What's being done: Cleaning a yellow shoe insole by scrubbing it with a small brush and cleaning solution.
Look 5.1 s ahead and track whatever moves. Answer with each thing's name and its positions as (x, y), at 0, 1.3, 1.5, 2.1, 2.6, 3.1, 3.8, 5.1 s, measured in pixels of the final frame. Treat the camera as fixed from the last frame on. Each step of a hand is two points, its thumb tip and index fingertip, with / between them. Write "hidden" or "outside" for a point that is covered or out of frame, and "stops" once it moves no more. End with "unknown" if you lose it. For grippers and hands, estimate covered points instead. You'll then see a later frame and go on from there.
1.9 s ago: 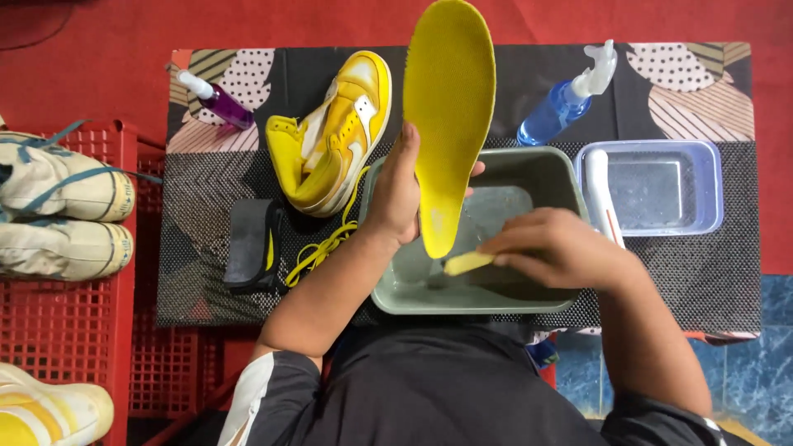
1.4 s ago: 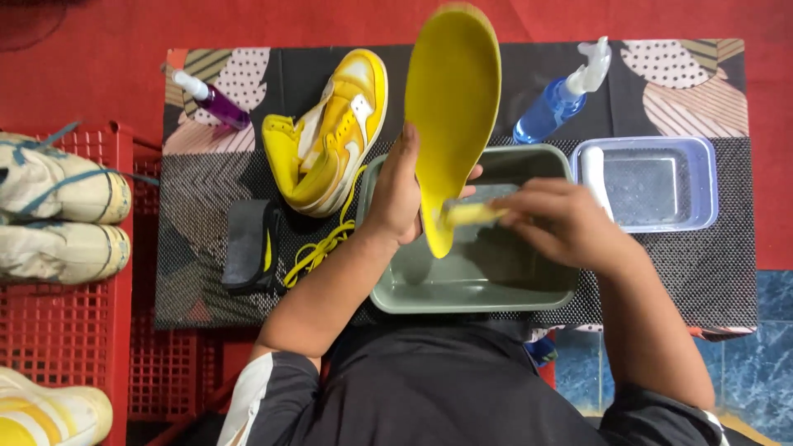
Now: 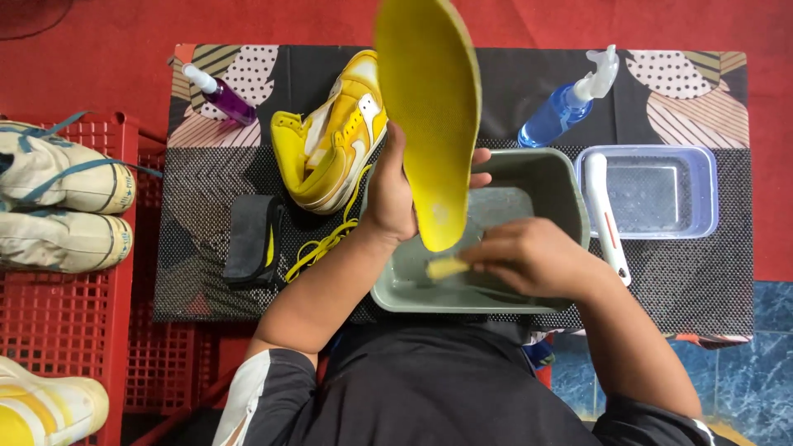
yellow shoe insole: (432, 120) (440, 119) (452, 128) (461, 133) (454, 130) (476, 137) (462, 125) (386, 114)
small yellow brush: (458, 265) (457, 265) (474, 228) (495, 185) (490, 187) (492, 194) (469, 248) (487, 208)
left hand: (392, 121)/(454, 120) (401, 123)/(459, 122) (415, 130)/(469, 129) (429, 136)/(470, 132) (424, 128)/(461, 124) (447, 132)/(487, 136) (423, 123)/(469, 129) (363, 126)/(409, 115)
right hand: (476, 265)/(467, 262) (470, 265)/(468, 262) (495, 238)/(487, 227) (514, 201)/(511, 185) (513, 203)/(510, 188) (513, 208)/(513, 199) (488, 254)/(479, 245) (506, 226)/(501, 207)

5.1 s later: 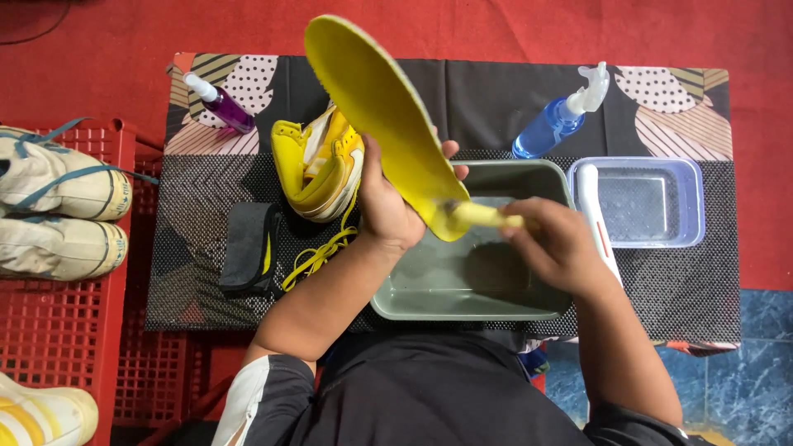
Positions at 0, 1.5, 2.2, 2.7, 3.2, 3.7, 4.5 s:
yellow shoe insole: (389, 124) (445, 127) (444, 129) (447, 125) (435, 123) stops
small yellow brush: (487, 217) (469, 279) (465, 271) (475, 224) (468, 251) (469, 258) (470, 261)
left hand: (366, 135)/(412, 125) (406, 127)/(460, 137) (405, 128)/(459, 140) (400, 126)/(460, 141) (392, 127)/(449, 134) (397, 133)/(447, 135) (399, 130)/(450, 135)
right hand: (505, 235)/(501, 216) (481, 279)/(477, 277) (481, 275)/(475, 270) (491, 236)/(487, 226) (482, 257)/(478, 254) (486, 256)/(479, 255) (481, 263)/(479, 260)

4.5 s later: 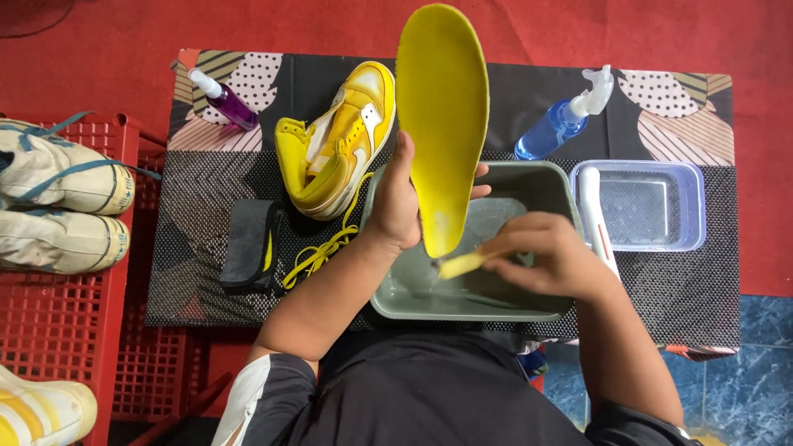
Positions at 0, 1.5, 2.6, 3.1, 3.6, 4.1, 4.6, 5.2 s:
yellow shoe insole: (442, 126) (448, 130) (454, 131) (463, 135) (454, 128) stops
small yellow brush: (471, 261) (471, 274) (495, 252) (469, 268) (496, 235) (466, 272) (487, 267) (465, 289)
left hand: (402, 129)/(453, 135) (407, 132)/(456, 138) (412, 137)/(459, 137) (419, 136)/(470, 140) (412, 136)/(463, 138) stops
right hand: (482, 263)/(480, 260) (478, 278)/(476, 268) (506, 261)/(507, 259) (482, 272)/(480, 263) (508, 246)/(506, 234) (480, 273)/(480, 271) (500, 270)/(492, 266) (475, 287)/(469, 289)

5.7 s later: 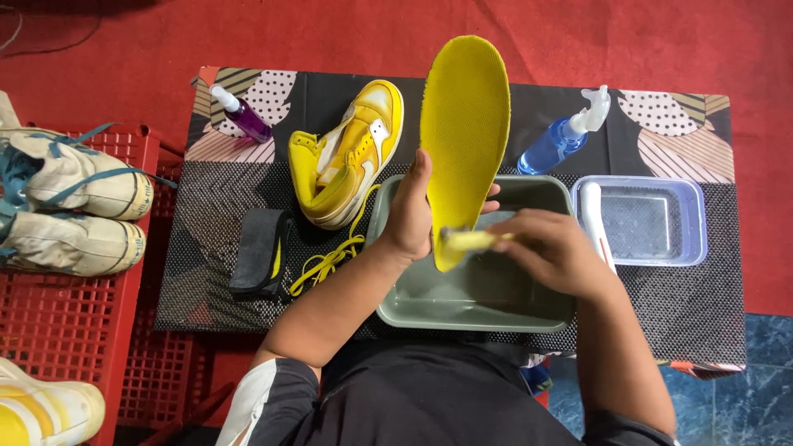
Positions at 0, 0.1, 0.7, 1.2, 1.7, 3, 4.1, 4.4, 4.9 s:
small yellow brush: (480, 240) (470, 286) (466, 287) (487, 260) (473, 251) (492, 249) (479, 235) (494, 249) (470, 258)
right hand: (499, 249)/(490, 244) (482, 285)/(479, 285) (478, 288)/(475, 286) (502, 266)/(498, 262) (488, 256)/(483, 253) (508, 256)/(506, 247) (497, 247)/(492, 235) (513, 259)/(509, 253) (486, 261)/(481, 258)

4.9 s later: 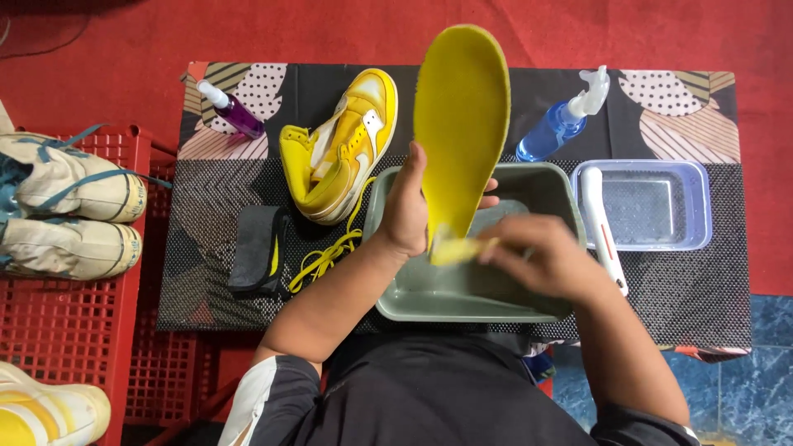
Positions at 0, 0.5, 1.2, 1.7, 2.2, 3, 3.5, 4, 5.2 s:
yellow shoe insole: (460, 139) (453, 138) (445, 134) (440, 139) (455, 143) (453, 140) (397, 140) (376, 141) (357, 144)
small yellow brush: (466, 250) (468, 277) (471, 259) (461, 260) (493, 264) (468, 234) (484, 220) (471, 244) (459, 258)
left hand: (415, 141)/(469, 150) (411, 144)/(471, 154) (399, 144)/(465, 155) (395, 147)/(459, 157) (411, 145)/(468, 152) (407, 150)/(464, 153) (355, 153)/(412, 127) (339, 163)/(397, 131) (325, 165)/(386, 135)
right hand: (482, 253)/(477, 250) (486, 277)/(477, 277) (492, 261)/(490, 265) (477, 264)/(474, 262) (512, 265)/(508, 267) (485, 242)/(481, 246) (508, 246)/(506, 237) (491, 258)/(489, 252) (485, 270)/(478, 267)

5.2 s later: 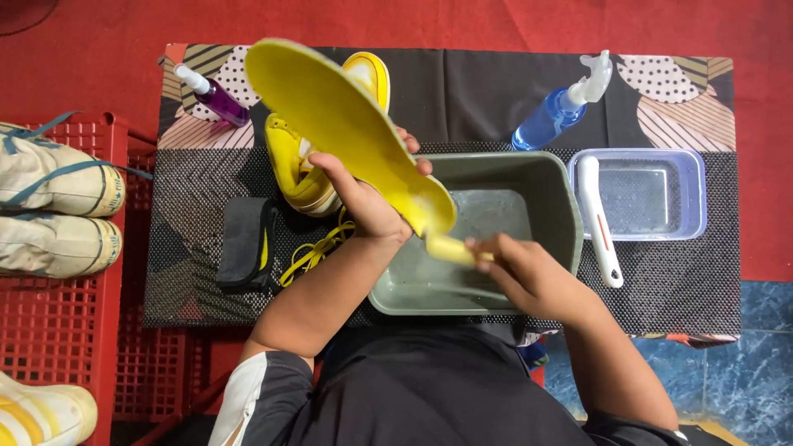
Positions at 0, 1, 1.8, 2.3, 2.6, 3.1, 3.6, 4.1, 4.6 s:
yellow shoe insole: (351, 134) (355, 132) (377, 139) (393, 135) (399, 136) (412, 144) (422, 143) (440, 147) (437, 148)
small yellow brush: (457, 251) (458, 224) (451, 237) (449, 223) (448, 232) (453, 205) (460, 201) (452, 270) (475, 250)
left hand: (317, 157)/(381, 124) (321, 162)/(381, 122) (336, 179)/(407, 123) (346, 163)/(427, 124) (339, 150)/(442, 122) (346, 149)/(449, 123) (356, 137)/(460, 132) (393, 116)/(478, 151) (377, 118)/(476, 153)
right hand: (484, 264)/(477, 261) (485, 244)/(476, 236) (479, 240)/(469, 246) (475, 241)/(469, 236) (475, 247)/(467, 242) (473, 232)/(471, 219) (485, 225)/(480, 217) (485, 272)/(482, 275) (501, 262)/(500, 262)

